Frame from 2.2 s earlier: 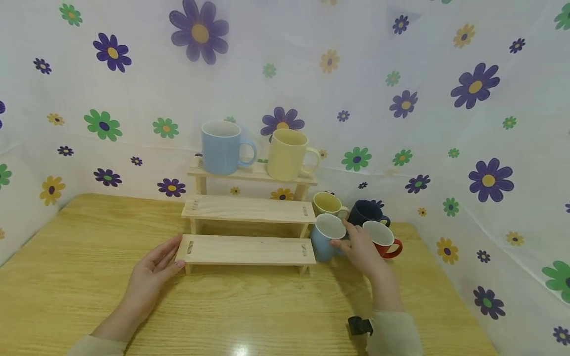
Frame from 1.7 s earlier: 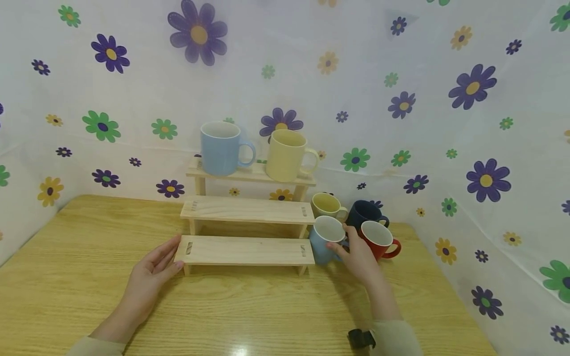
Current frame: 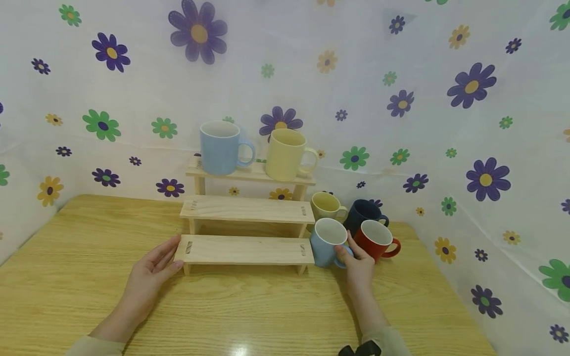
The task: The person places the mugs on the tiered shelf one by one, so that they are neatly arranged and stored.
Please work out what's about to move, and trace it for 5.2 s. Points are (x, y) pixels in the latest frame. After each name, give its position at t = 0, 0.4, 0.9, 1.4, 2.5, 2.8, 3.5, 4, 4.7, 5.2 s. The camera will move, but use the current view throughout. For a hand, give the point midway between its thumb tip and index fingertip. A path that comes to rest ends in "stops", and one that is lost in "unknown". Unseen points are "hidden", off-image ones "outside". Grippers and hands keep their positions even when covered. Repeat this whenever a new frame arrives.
light blue mug: (328, 242) (329, 243) (334, 238) (338, 229) (252, 201) (234, 195) (219, 192) stops
right hand: (343, 235) (344, 233) (351, 228) (358, 221) (272, 190) (254, 184) (239, 178) (237, 178) (237, 177) (243, 187)

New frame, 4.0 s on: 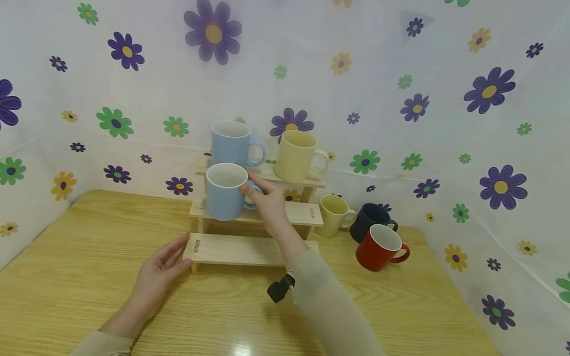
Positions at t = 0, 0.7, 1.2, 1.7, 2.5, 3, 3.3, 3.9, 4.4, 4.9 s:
right hand: (248, 178) (247, 178) (253, 187) (275, 206) (321, 221) (349, 225) (370, 227) (393, 233) (396, 240) (393, 240)

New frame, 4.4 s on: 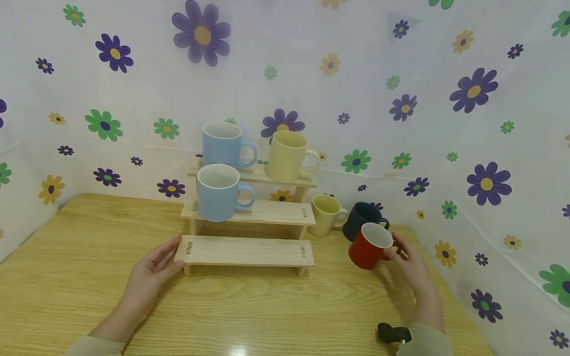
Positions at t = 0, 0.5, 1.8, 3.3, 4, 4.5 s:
red mug: (371, 246) (370, 246) (373, 247) (374, 246) (372, 246) (357, 221)
right hand: (387, 238) (384, 238) (390, 241) (389, 241) (388, 237) (374, 213)

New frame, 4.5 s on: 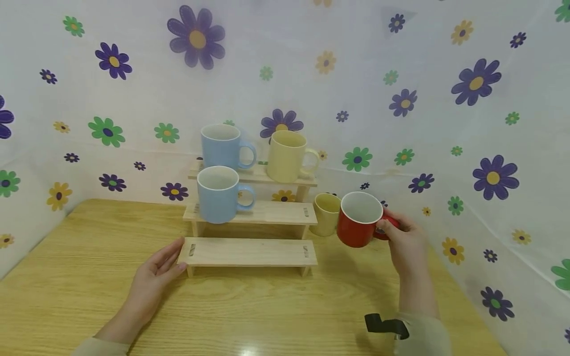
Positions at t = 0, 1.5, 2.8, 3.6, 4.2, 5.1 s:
red mug: (358, 220) (283, 199) stops
right hand: (376, 211) (305, 189) (310, 189) (342, 206) (342, 208) (336, 208)

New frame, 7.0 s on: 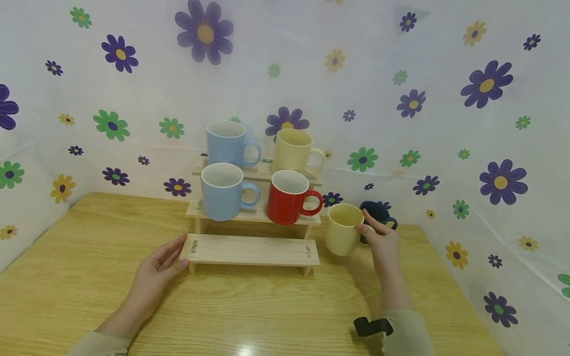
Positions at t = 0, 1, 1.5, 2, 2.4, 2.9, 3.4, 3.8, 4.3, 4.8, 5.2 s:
pale yellow mug: (343, 229) (330, 223) (282, 241) (246, 240) (226, 240) (218, 240) stops
right hand: (360, 215) (354, 207) (304, 222) (267, 222) (247, 222) (240, 222) (239, 222) (239, 223) (251, 230) (289, 246) (339, 230)

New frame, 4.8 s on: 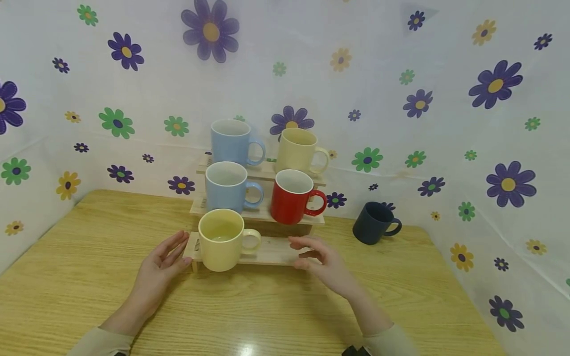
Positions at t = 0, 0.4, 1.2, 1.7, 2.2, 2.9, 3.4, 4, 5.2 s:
dark navy mug: (373, 222) (373, 222) (371, 223) (370, 223) (367, 225) (363, 227) (355, 235) (347, 241) (298, 249)
right hand: (293, 246) (343, 230) (383, 211) (382, 212) (381, 215) (376, 221) (372, 228) (363, 231) (323, 232)

